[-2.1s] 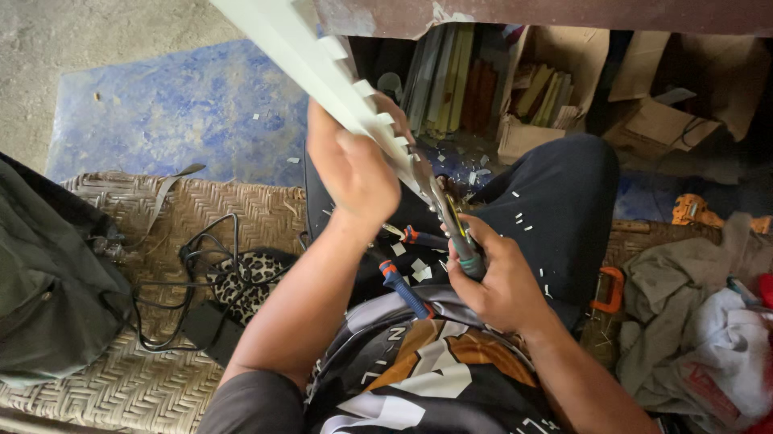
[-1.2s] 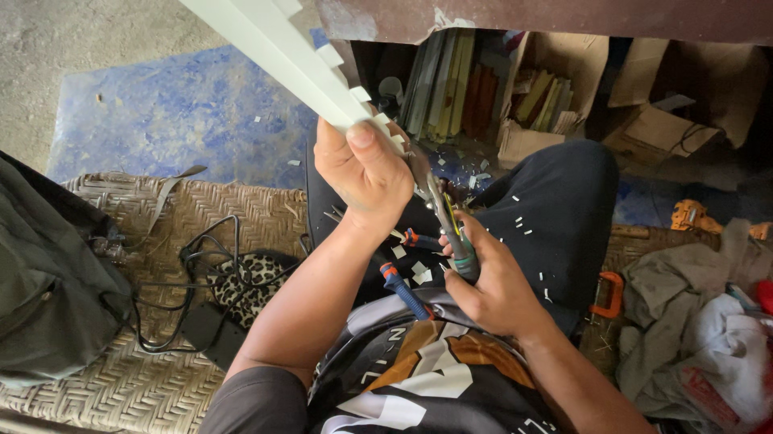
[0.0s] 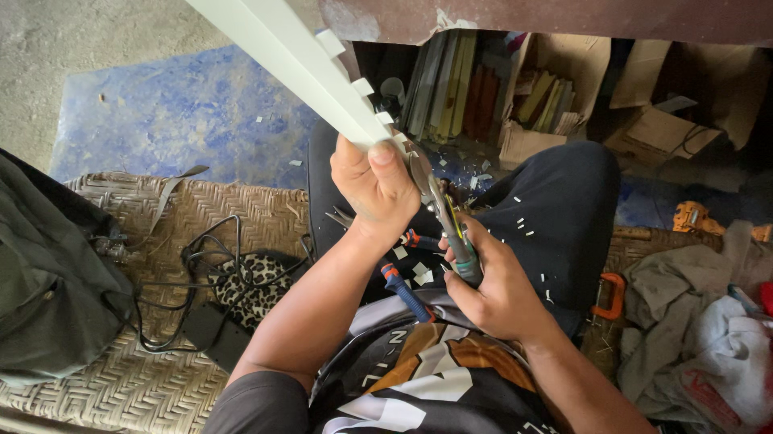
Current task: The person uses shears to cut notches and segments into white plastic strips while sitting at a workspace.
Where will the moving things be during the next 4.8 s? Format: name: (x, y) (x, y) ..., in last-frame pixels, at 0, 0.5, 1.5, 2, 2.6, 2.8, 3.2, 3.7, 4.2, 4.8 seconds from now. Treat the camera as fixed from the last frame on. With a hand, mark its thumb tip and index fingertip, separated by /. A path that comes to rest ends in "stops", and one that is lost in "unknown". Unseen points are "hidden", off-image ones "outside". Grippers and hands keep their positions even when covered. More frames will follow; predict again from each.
white notched plastic strip: (333, 96) (337, 96) (334, 88) (332, 93) (335, 95) (335, 97) (346, 69) (315, 76) (324, 81) (355, 86)
green-handled shears: (448, 224) (449, 225) (449, 218) (446, 223) (448, 224) (449, 222) (461, 204) (454, 212) stops
left hand: (384, 145)/(387, 124) (384, 142)/(390, 125) (338, 106)/(358, 87) (349, 113)/(364, 93) (355, 117)/(365, 89) (352, 116)/(370, 97) (344, 77)/(361, 60) (377, 124)/(390, 106) (387, 127)/(392, 110) (380, 131)/(386, 93)
right hand: (449, 276)/(444, 233) (448, 272)/(444, 234) (450, 270)/(445, 217) (448, 273)/(448, 215) (448, 268)/(441, 222) (452, 264)/(444, 231) (452, 257)/(447, 212) (451, 267)/(448, 214) (451, 268)/(448, 219) (452, 248)/(449, 219)

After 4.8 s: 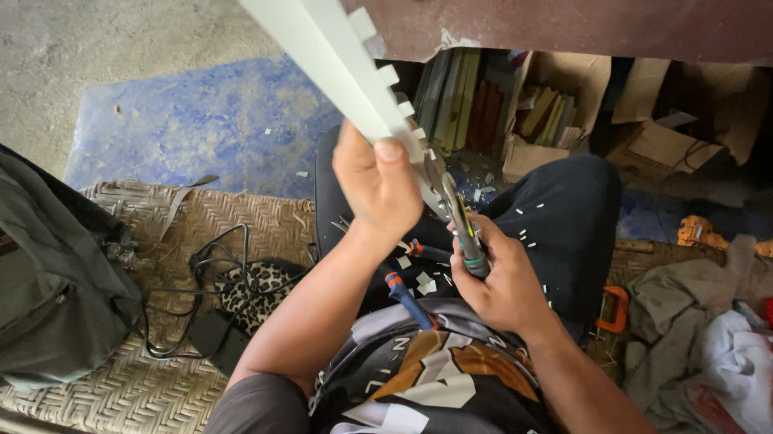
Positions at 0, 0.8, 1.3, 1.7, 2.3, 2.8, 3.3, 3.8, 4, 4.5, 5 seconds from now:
white notched plastic strip: (365, 101) (300, 93) (311, 101) (321, 104) (319, 107) (320, 109) (321, 110) (295, 103) (296, 98) (322, 116) (331, 117)
green-handled shears: (461, 225) (452, 223) (450, 225) (452, 225) (448, 225) (448, 225) (449, 226) (442, 221) (450, 216) (447, 226) (447, 223)
left hand: (387, 143)/(394, 109) (333, 124)/(344, 91) (355, 140)/(378, 122) (368, 139)/(381, 121) (383, 151)/(392, 143) (382, 150)/(391, 144) (380, 152)/(394, 149) (319, 126)/(344, 113) (321, 124)/(342, 102) (351, 146)/(375, 129) (357, 144)/(378, 132)
right hand: (454, 257)/(452, 229) (448, 271)/(451, 213) (447, 273)/(446, 224) (448, 260)/(446, 231) (450, 276)/(443, 226) (448, 276)/(441, 228) (449, 264)/(445, 228) (442, 254)/(443, 228) (447, 266)/(442, 222) (447, 272)/(444, 223) (446, 253)/(447, 227)

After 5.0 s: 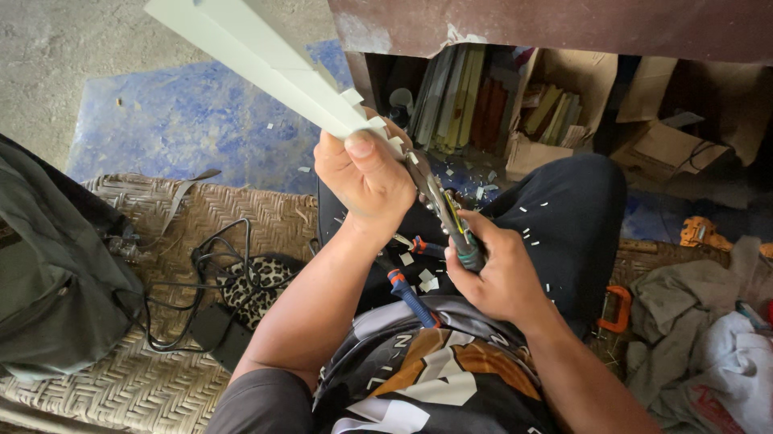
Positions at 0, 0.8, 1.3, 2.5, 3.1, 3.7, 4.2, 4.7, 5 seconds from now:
white notched plastic strip: (332, 111) (339, 123) (344, 126) (353, 124) (353, 127) (357, 126) (363, 139) (364, 142) (365, 136)
left hand: (359, 138)/(380, 127) (377, 155)/(388, 133) (381, 155)/(401, 148) (359, 142)/(375, 121) (356, 144)/(379, 128) (360, 137)/(374, 122) (376, 152)/(388, 138) (376, 152)/(391, 140) (378, 146)/(390, 137)
right hand: (447, 249)/(449, 224) (450, 271)/(443, 219) (451, 259)/(446, 225) (446, 268)/(445, 213) (446, 272)/(439, 218) (445, 256)/(441, 228) (445, 270)/(440, 218) (443, 267)/(437, 217) (440, 248)/(442, 223)

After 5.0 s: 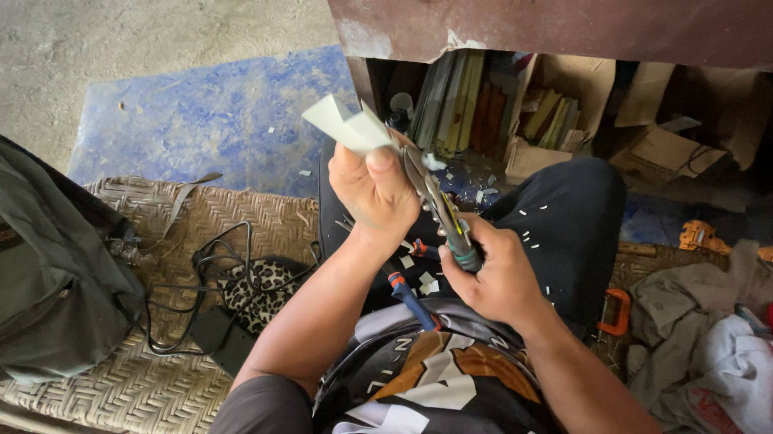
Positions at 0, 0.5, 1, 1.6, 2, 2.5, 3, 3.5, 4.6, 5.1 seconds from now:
white notched plastic strip: (368, 137) (363, 14) outside (458, 186) (330, 179) (419, 173) (336, 207) (446, 161) (450, 164) (451, 166)
green-handled shears: (446, 217) (498, 184) (636, 199) (569, 229) (548, 221) (548, 228) (533, 228) (536, 219) (531, 220) (521, 227)
left hand: (381, 147)/(394, 139) (370, 22)/outside outside (504, 163)/(492, 188) (475, 162)/(448, 138) (465, 171)/(447, 173) (462, 171)/(441, 148) (482, 158)/(450, 149) (477, 170)/(458, 152) (480, 173)/(462, 151)
right hand: (442, 250)/(444, 225) (505, 232)/(552, 176) (556, 242)/(565, 211) (534, 270)/(537, 223) (521, 272)/(514, 256) (522, 274)/(516, 249) (510, 284)/(491, 252) (501, 267)/(499, 229) (482, 271)/(501, 206) (476, 279)/(488, 218)

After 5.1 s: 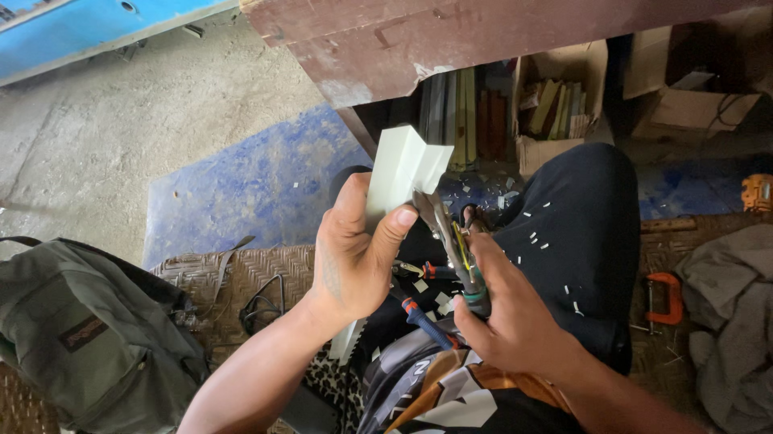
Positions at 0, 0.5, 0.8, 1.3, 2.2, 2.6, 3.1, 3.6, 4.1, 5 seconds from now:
white notched plastic strip: (386, 205) (391, 209) (393, 207) (382, 166) (361, 131) (249, 91) (189, 175) (286, 258) (223, 190) (313, 140)
green-handled shears: (458, 252) (463, 256) (466, 252) (492, 240) (531, 236) (532, 249) (541, 265) stops
blue and orange-handled shears: (413, 291) (413, 291) (413, 291) (413, 291) (413, 291) (413, 291) (404, 285) (453, 266) (419, 307) (415, 301)
left hand: (413, 207)/(398, 187) (414, 214)/(399, 193) (418, 213)/(401, 190) (399, 185)/(369, 150) (347, 148)/(357, 113) (172, 80)/(202, 98) (68, 178)/(163, 141) (265, 315)/(259, 260) (257, 241)/(195, 182) (292, 131)/(238, 88)
right hand: (460, 301)/(463, 237) (465, 290)/(461, 260) (462, 281)/(464, 262) (489, 304)/(478, 256) (550, 303)/(547, 253) (504, 293)/(534, 225) (426, 325)/(426, 255) (479, 315)/(454, 267) (456, 361)/(437, 317) (450, 364)/(434, 320)

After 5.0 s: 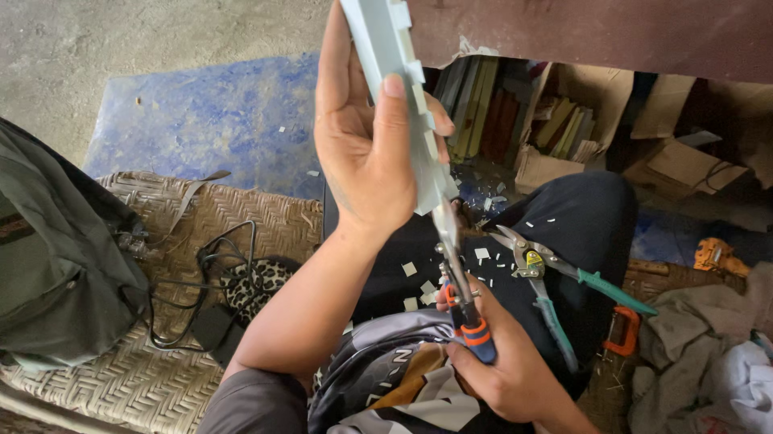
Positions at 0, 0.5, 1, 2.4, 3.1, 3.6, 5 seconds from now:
white notched plastic strip: (405, 84) (411, 82) (410, 87) (403, 95) (416, 109) (407, 104) (425, 115)
blue and orange-handled shears: (458, 283) (464, 276) (461, 278) (467, 283) (457, 282) (460, 287) (474, 280)
left hand: (392, 65)/outside (407, 87)/(342, 9) (399, 90)/(347, 15) (411, 65)/outside (411, 90)/(390, 20) (408, 101)/(366, 21) (438, 131)/(380, 38)
right hand: (451, 351)/(442, 305) (458, 344)/(446, 297) (447, 330)/(445, 288) (455, 342)/(444, 287) (448, 349)/(437, 291) (443, 339)/(446, 289) (441, 328)/(438, 289)

